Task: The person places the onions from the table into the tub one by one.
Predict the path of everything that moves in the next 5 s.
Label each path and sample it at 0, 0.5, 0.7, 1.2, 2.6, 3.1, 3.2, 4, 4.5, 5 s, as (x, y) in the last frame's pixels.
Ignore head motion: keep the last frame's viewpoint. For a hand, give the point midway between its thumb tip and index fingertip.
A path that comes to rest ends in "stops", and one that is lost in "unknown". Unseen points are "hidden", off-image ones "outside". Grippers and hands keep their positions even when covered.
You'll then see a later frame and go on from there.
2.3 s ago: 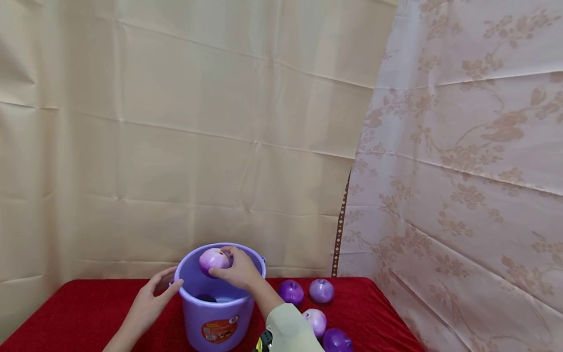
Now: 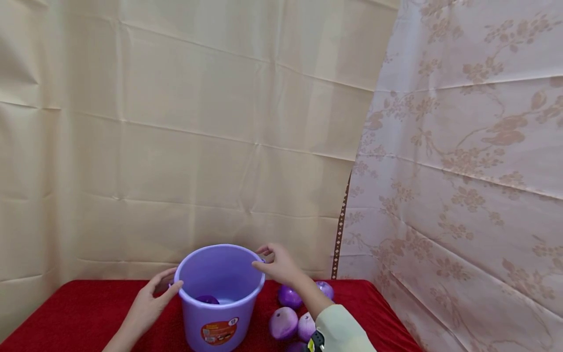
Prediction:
dark purple onion: (336, 344) (336, 344) (336, 344) (336, 344) (336, 344) (335, 341) (336, 341) (340, 336) (338, 324) (335, 315)
right hand: (256, 259) (276, 268) (282, 272) (298, 287) (331, 336) (334, 341) (334, 342) (338, 334) (336, 317) (332, 308)

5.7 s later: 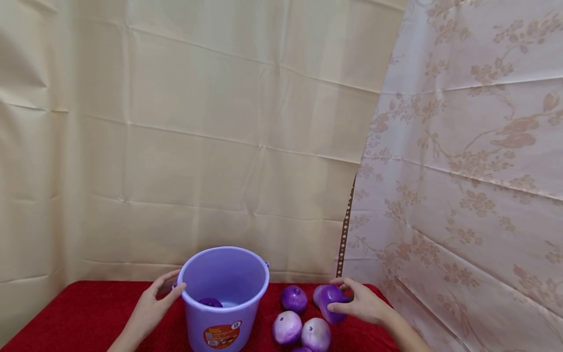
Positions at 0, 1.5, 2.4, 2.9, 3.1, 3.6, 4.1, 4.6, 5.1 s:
dark purple onion: (333, 304) (302, 276) (288, 267) (278, 264) (274, 262) (264, 260) (252, 262) (239, 265) (229, 269)
right hand: (330, 295) (299, 269) (286, 260) (276, 257) (271, 255) (261, 253) (249, 256) (238, 259) (229, 262)

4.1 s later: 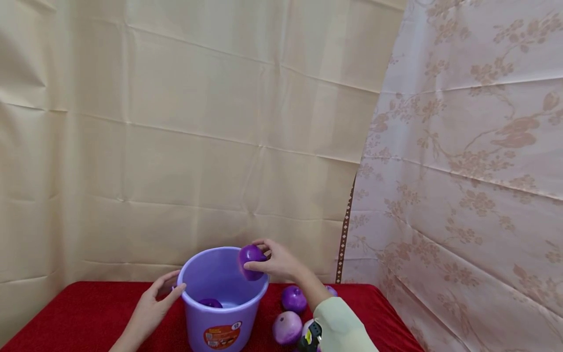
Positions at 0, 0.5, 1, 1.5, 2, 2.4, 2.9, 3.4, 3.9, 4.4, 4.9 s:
dark purple onion: (252, 262) (239, 266) (229, 269) (226, 270) (223, 270) (221, 269) (219, 271) (218, 274) (218, 274) (233, 299) (233, 299)
right hand: (250, 256) (238, 260) (229, 262) (225, 264) (221, 265) (220, 264) (218, 267) (218, 270) (218, 271) (220, 269) (226, 264)

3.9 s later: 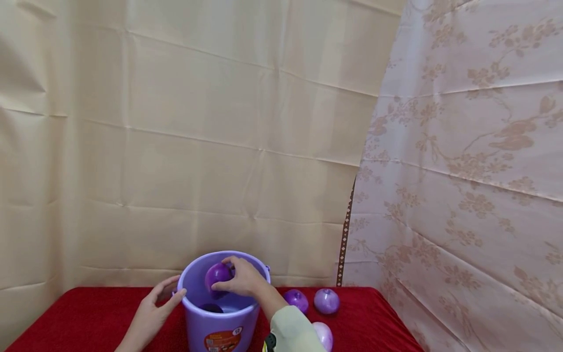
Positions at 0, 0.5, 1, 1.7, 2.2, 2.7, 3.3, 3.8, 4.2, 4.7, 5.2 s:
dark purple onion: (219, 279) (235, 304) stops
right hand: (219, 276) (221, 274) (227, 269) (245, 258) (266, 255) (287, 259) (307, 266) (322, 277) (328, 287) (331, 296) (328, 301)

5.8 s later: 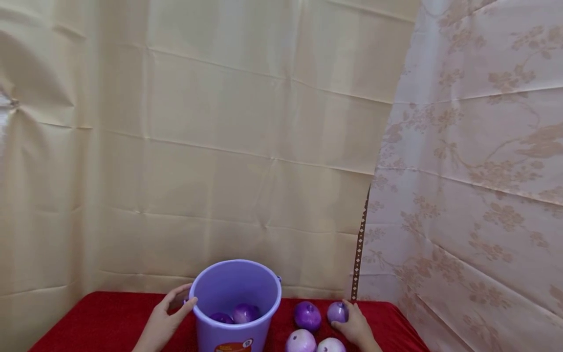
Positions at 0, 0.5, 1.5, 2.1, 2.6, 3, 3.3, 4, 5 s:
lavender onion: (339, 314) (338, 314) (341, 310) (345, 297) (345, 292) (345, 289) (344, 286) (343, 283) (330, 277)
right hand: (339, 312) (338, 316) (343, 312) (347, 296) (348, 291) (348, 288) (346, 285) (347, 280) (333, 275)

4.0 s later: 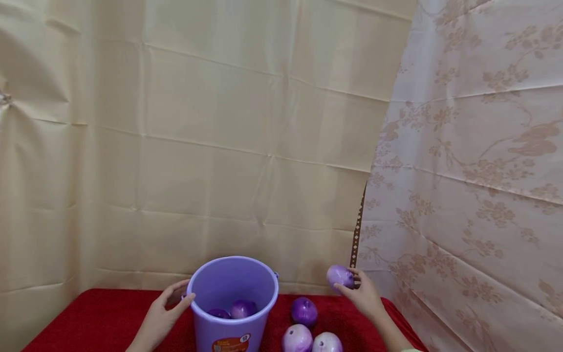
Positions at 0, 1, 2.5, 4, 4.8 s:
lavender onion: (340, 279) (327, 273) (303, 261) (271, 262) (257, 267)
right hand: (343, 276) (330, 271) (306, 259) (274, 261) (260, 265)

